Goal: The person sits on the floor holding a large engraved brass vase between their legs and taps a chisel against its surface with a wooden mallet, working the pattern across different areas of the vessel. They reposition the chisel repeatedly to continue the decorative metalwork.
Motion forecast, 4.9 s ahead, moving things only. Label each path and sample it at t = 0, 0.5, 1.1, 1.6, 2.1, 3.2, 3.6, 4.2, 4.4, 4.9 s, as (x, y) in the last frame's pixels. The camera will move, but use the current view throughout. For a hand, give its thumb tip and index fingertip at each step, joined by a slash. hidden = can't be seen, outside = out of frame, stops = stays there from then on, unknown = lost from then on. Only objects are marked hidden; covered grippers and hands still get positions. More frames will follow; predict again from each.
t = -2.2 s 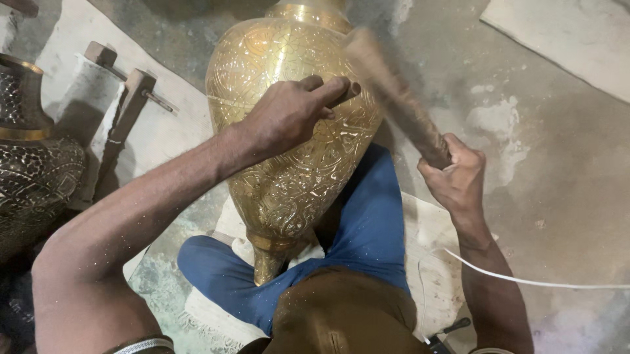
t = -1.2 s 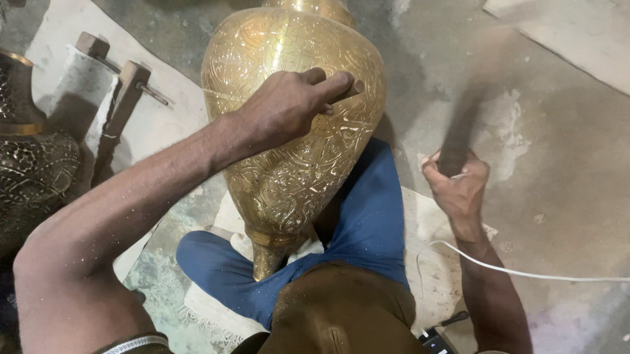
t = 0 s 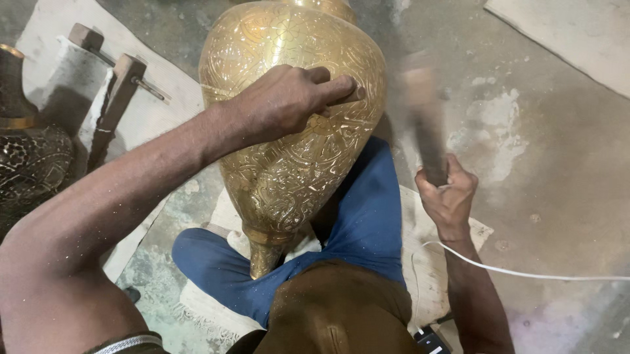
wooden mallet stick: (425, 120) (432, 126) (456, 137) (422, 127) (453, 143) (404, 107) (400, 112) (406, 123) (407, 123) (442, 133)
right hand: (422, 170)/(432, 165) (414, 173)/(422, 174) (417, 177)/(424, 174) (416, 175)/(423, 173) (415, 175)/(424, 174) (415, 161)/(424, 160) (414, 158)/(423, 155) (415, 165)/(423, 167) (417, 167)/(426, 168) (419, 170)/(426, 170)

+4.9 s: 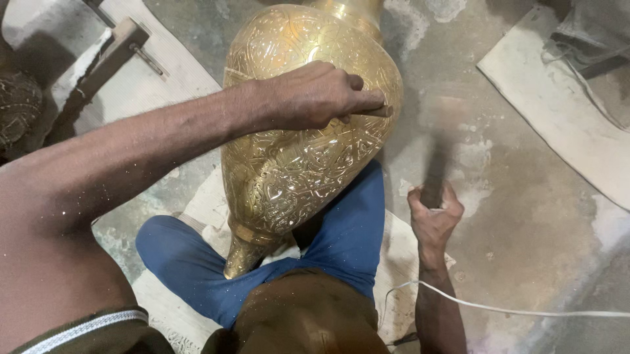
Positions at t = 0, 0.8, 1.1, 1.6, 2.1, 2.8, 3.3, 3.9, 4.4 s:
wooden mallet stick: (440, 157) (419, 152) (457, 170) (490, 168) (420, 156) (468, 176) (425, 160) (428, 161) (439, 173)
small metal chisel: (374, 111) (375, 115) (376, 116) (376, 119) (373, 121) (367, 120) (363, 121) (360, 120) (358, 119)
left hand: (360, 111)/(382, 103) (358, 108)/(379, 106) (356, 114)/(379, 109) (358, 113)/(378, 110) (355, 118)/(378, 111) (348, 119)/(368, 114) (345, 117)/(363, 113) stops
right hand: (414, 188)/(420, 189) (417, 194)/(422, 195) (415, 196)/(420, 200) (417, 199)/(423, 200) (420, 200)/(428, 201) (413, 201)/(420, 205) (414, 199)/(421, 196) (411, 199)/(418, 198) (410, 201)/(416, 199)

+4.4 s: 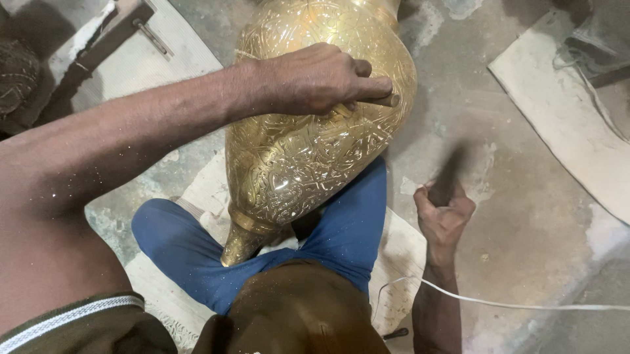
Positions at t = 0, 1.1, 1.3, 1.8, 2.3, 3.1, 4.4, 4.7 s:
wooden mallet stick: (455, 162) (431, 126) (424, 117) (452, 99) (517, 118) (422, 102) (425, 107) (490, 119)
small metal chisel: (382, 100) (381, 94) (379, 91) (377, 89) (410, 94) (397, 101) (397, 102) (401, 99)
left hand: (365, 99)/(385, 90) (362, 97)/(390, 83) (366, 88)/(386, 80) (356, 87)/(380, 78) (390, 109)/(411, 88) (388, 112)/(403, 91) (390, 108)/(400, 94) (387, 110)/(398, 91)
right hand: (423, 190)/(429, 188) (436, 180)/(447, 172) (433, 173)/(447, 167) (426, 165)/(442, 159) (411, 181)/(423, 174) (438, 173)/(453, 152) (448, 168)/(462, 151) (449, 169)/(463, 152)

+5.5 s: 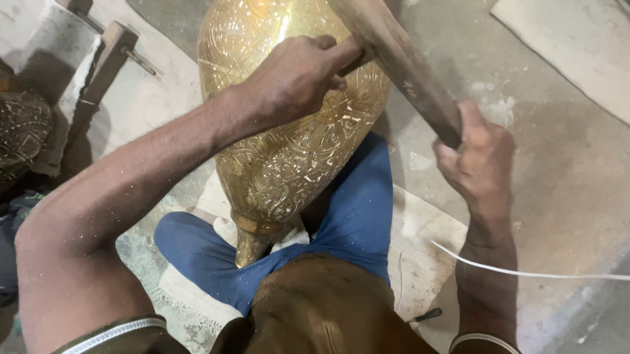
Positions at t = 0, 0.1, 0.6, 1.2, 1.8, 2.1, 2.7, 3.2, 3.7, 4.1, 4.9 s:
wooden mallet stick: (402, 65) (446, 73) (454, 65) (399, 66) (401, 73) (497, 76) (464, 70) (371, 72) (432, 70) (375, 69) (359, 72)
small metal chisel: (356, 63) (359, 61) (360, 62) (357, 59) (349, 56) (298, 68) (318, 69) (316, 78) (317, 70) (311, 77) (308, 82)
left hand: (349, 78)/(357, 52) (351, 76)/(355, 56) (348, 80)/(351, 58) (347, 76)/(356, 52) (345, 63)/(343, 48) (318, 70)/(308, 61) (326, 78)/(313, 50) (317, 75)/(320, 64) (324, 78)/(316, 53) (320, 81)/(314, 73) (319, 88)/(311, 77)
right hand: (434, 127)/(449, 106) (436, 127)/(450, 107) (441, 127)/(451, 110) (438, 133)/(448, 114) (434, 143)/(444, 122) (433, 148)/(458, 121) (463, 119)/(488, 117) (470, 105)/(503, 100) (460, 116)/(485, 108) (441, 104)/(458, 101) (459, 112)/(468, 111)

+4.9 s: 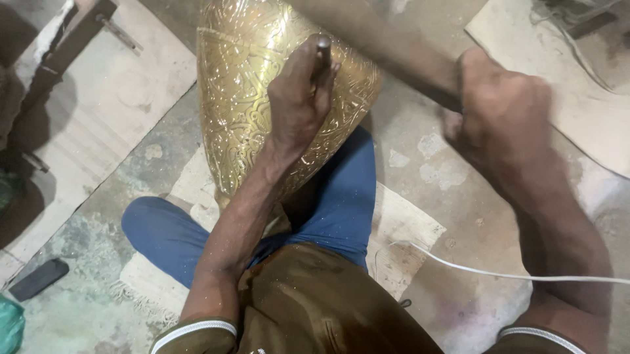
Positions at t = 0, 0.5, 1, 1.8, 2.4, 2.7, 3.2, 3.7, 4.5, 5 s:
wooden mallet stick: (379, 47) (362, 26) (362, 31) (351, 70) (323, 49) (342, 72) (339, 79) (315, 89) (301, 82) (307, 75)
small metal chisel: (322, 57) (319, 58) (316, 58) (311, 85) (313, 80) (309, 91) (308, 97) (302, 108) (303, 105) (304, 102)
left hand: (331, 65)/(326, 53) (329, 62)/(325, 46) (325, 62)/(322, 45) (322, 70)/(317, 55) (319, 72)/(315, 54) (321, 71)/(317, 62) (314, 78)/(316, 69) (319, 83)/(322, 77) (321, 89)/(321, 82) (324, 86)/(317, 88)
right hand: (466, 91)/(476, 88) (463, 92)/(475, 86) (459, 84)/(476, 85) (466, 77)/(476, 78) (460, 88)/(464, 89) (450, 93)/(462, 93) (457, 83)/(463, 87) (449, 97)/(445, 89) (458, 91)/(451, 87) (448, 102)/(456, 100)

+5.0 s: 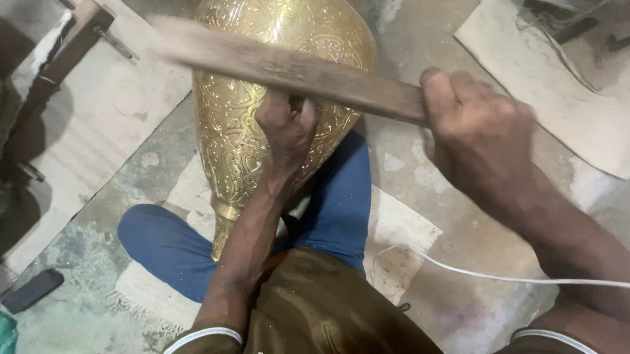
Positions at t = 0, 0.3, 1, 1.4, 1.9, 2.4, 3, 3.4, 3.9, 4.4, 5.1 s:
wooden mallet stick: (297, 74) (333, 80) (273, 102) (322, 93) (393, 63) (441, 84) (499, 82) (430, 86) (497, 77) (459, 73) (420, 61)
small metal chisel: (296, 103) (297, 99) (290, 77) (276, 71) (256, 63) (349, 45) (367, 50) (365, 48) (363, 47) (361, 47) (355, 47)
left hand: (315, 87)/(309, 88) (305, 82)/(305, 74) (314, 84)/(309, 83) (312, 87)/(307, 80) (281, 63)/(259, 51) (351, 58)/(354, 38) (354, 63)/(371, 40) (352, 64)/(360, 46) (356, 61)/(362, 42) stops
right hand: (434, 95)/(442, 94) (448, 98)/(456, 94) (415, 107)/(420, 87) (424, 107)/(437, 98) (407, 141)/(433, 107) (413, 152)/(432, 134) (438, 127)/(453, 116) (438, 131)/(449, 117) (448, 118)/(460, 113) (446, 117)/(462, 105) (446, 114)/(463, 106)

